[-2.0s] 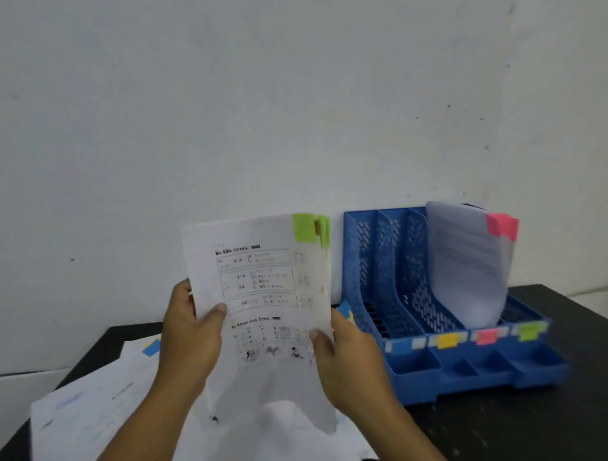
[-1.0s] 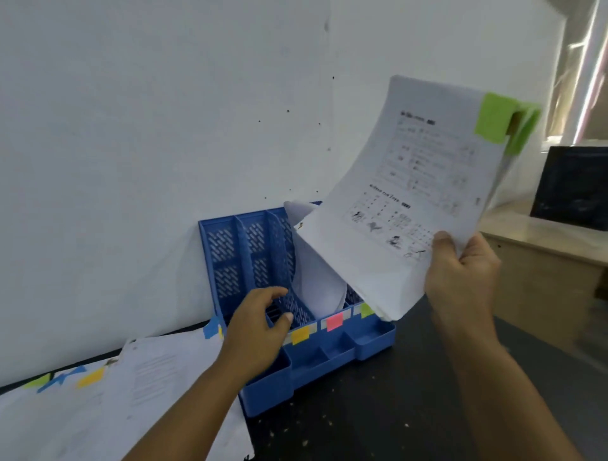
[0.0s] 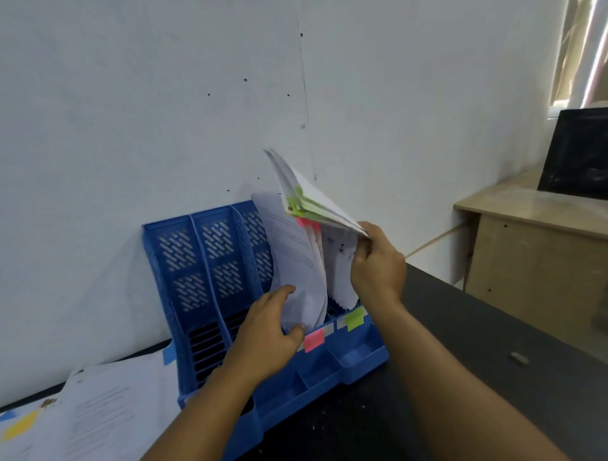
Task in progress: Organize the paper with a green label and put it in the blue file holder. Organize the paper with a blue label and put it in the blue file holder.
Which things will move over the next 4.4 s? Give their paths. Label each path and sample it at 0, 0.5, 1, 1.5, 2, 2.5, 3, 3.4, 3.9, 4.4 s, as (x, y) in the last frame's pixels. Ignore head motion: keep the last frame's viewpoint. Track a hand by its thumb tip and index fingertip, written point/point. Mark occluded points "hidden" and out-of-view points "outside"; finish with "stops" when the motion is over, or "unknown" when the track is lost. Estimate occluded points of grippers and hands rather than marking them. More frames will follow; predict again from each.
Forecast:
stack of papers with green labels: (334, 238) (342, 239) (340, 248) (338, 258) (341, 276) (341, 276) (341, 276) (341, 276) hidden hidden
stack of papers with blue labels: (116, 418) (116, 418) (116, 418) (116, 418) (116, 418) (116, 418) outside outside outside outside
left hand: (303, 322)/(295, 282) (304, 321)/(299, 281) (303, 322)/(299, 284) (304, 322)/(300, 285) (177, 372)/(184, 357) outside outside outside outside outside
right hand: (366, 235)/(356, 225) (360, 262)/(350, 286) (354, 252)/(370, 245) (352, 256)/(368, 244) (263, 316)/(275, 282) outside outside outside outside outside

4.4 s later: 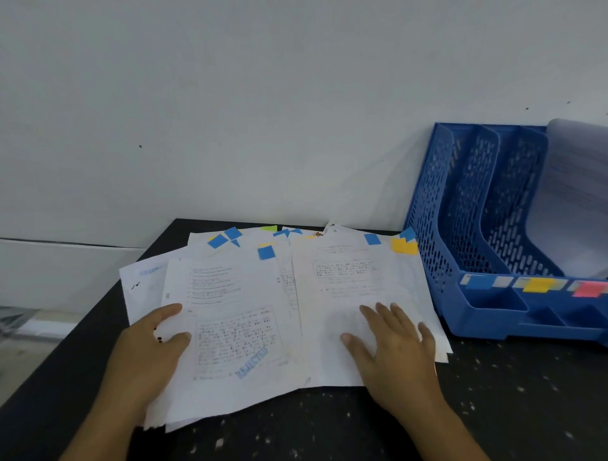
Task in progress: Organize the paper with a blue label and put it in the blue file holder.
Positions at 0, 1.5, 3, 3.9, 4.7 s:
stack of papers with blue labels: (233, 328) (272, 318) (238, 323) (251, 336) (243, 340)
left hand: (186, 333)/(182, 306) (230, 336)/(203, 291) (182, 339)/(177, 300) (188, 342)/(184, 304) (174, 342)/(171, 305)
right hand: (345, 331)/(361, 300) (250, 362)/(261, 340) (348, 309)/(345, 295) (329, 322)/(340, 296) (362, 307)/(367, 290)

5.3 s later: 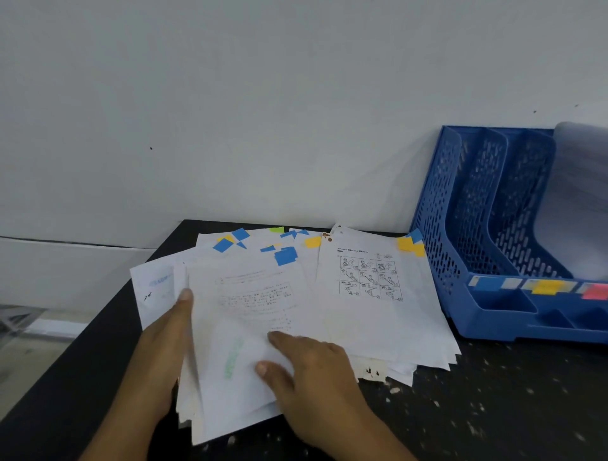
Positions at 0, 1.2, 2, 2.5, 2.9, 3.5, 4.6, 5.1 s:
stack of papers with blue labels: (252, 333) (307, 226) (446, 218) outside (526, 164) (518, 198) (493, 198) (493, 198)
thin stack of papers with blue labels: hidden hidden (239, 289) (239, 289) (239, 289) (239, 289) (239, 289) (227, 294)
left hand: (195, 293)/(212, 306) (253, 229)/(248, 203) (360, 198)/(344, 165) (460, 233)/(450, 215) (470, 256)/(453, 227) (465, 254)/(457, 231) (222, 328)/(207, 301) (188, 317)/(163, 289)
right hand: (259, 358)/(270, 322) (365, 231)/(360, 215) (496, 231)/(484, 224) outside (561, 171)/(548, 180) (527, 214)/(536, 216) (245, 390)/(251, 337) (276, 301)/(274, 317)

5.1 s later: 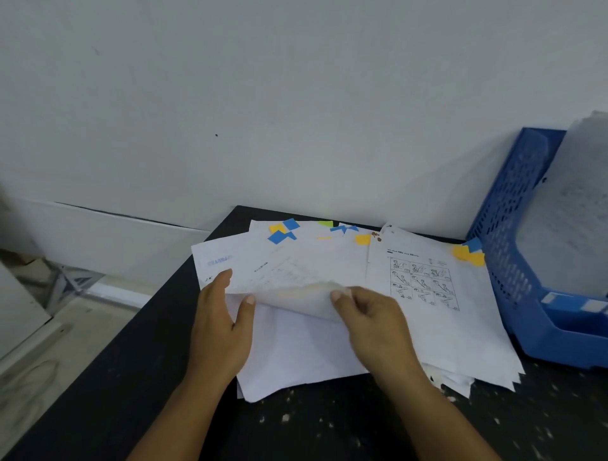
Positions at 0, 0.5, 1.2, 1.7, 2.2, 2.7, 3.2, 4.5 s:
thin stack of papers with blue labels: (280, 280) (353, 209) (264, 297) (237, 285) (249, 284) (304, 313) (341, 330) (449, 253)
left hand: (250, 297)/(229, 268) (311, 344)/(281, 302) (225, 302)/(218, 265) (194, 304)/(178, 266) (203, 303)/(198, 269) (265, 309)/(252, 282) (320, 327)/(294, 276) (378, 257)/(362, 223)
right hand: (336, 292)/(332, 308) (443, 222)/(433, 209) (308, 363)/(324, 363) (340, 308)/(334, 292) (346, 293)/(343, 286) (417, 309)/(420, 283) (409, 337)/(408, 322) (507, 242)/(501, 239)

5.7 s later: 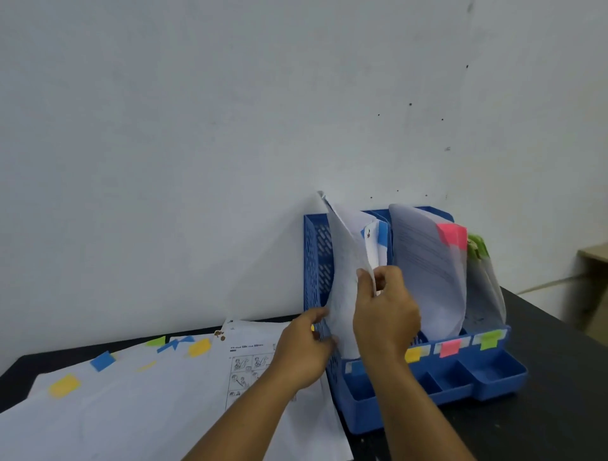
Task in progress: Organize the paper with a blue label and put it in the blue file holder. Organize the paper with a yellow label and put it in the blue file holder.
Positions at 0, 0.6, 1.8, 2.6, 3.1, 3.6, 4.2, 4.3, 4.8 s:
stack of papers with yellow labels: (280, 390) (280, 390) (280, 390) (267, 403) (238, 409) outside outside outside outside
left hand: (336, 335)/(331, 305) (334, 334)/(328, 305) outside/(157, 441) outside/(145, 451) outside/(117, 419) outside outside outside outside
right hand: (364, 269)/(371, 280) (377, 283)/(387, 276) outside/(249, 412) outside/(241, 420) outside/(223, 448) outside outside/(223, 435) outside/(233, 433) outside

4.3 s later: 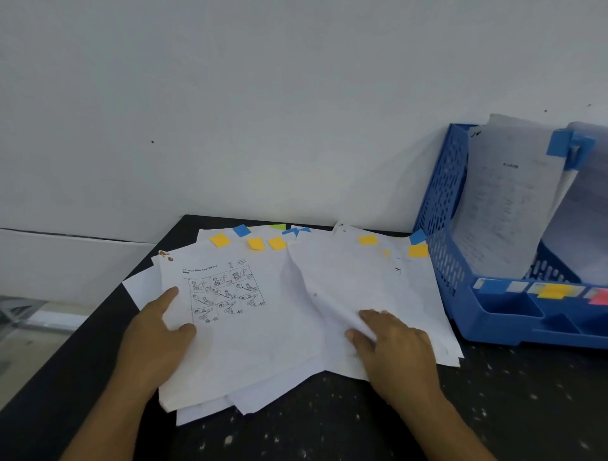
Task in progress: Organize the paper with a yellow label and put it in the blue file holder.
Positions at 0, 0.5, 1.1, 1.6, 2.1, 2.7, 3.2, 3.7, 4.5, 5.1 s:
stack of papers with yellow labels: (237, 323) (259, 324) (257, 323) (278, 316) (290, 291) (239, 325) (240, 327) (261, 327) (266, 330) (275, 325)
left hand: (188, 327)/(175, 289) (220, 293)/(225, 289) (212, 326)/(201, 286) (237, 323)/(209, 279) (250, 311)/(201, 257) (199, 329)/(197, 291) (199, 331)/(198, 291) (218, 331)/(217, 292) (224, 320)/(219, 282) (225, 337)/(238, 298)
right hand: (345, 324)/(358, 304) (281, 332)/(292, 301) (324, 307)/(343, 290) (331, 299)/(335, 284) (352, 302)/(347, 287) (346, 338)/(355, 298) (375, 299)/(372, 278) (349, 320)/(364, 286) (348, 291)/(348, 285) (367, 305)/(391, 288)

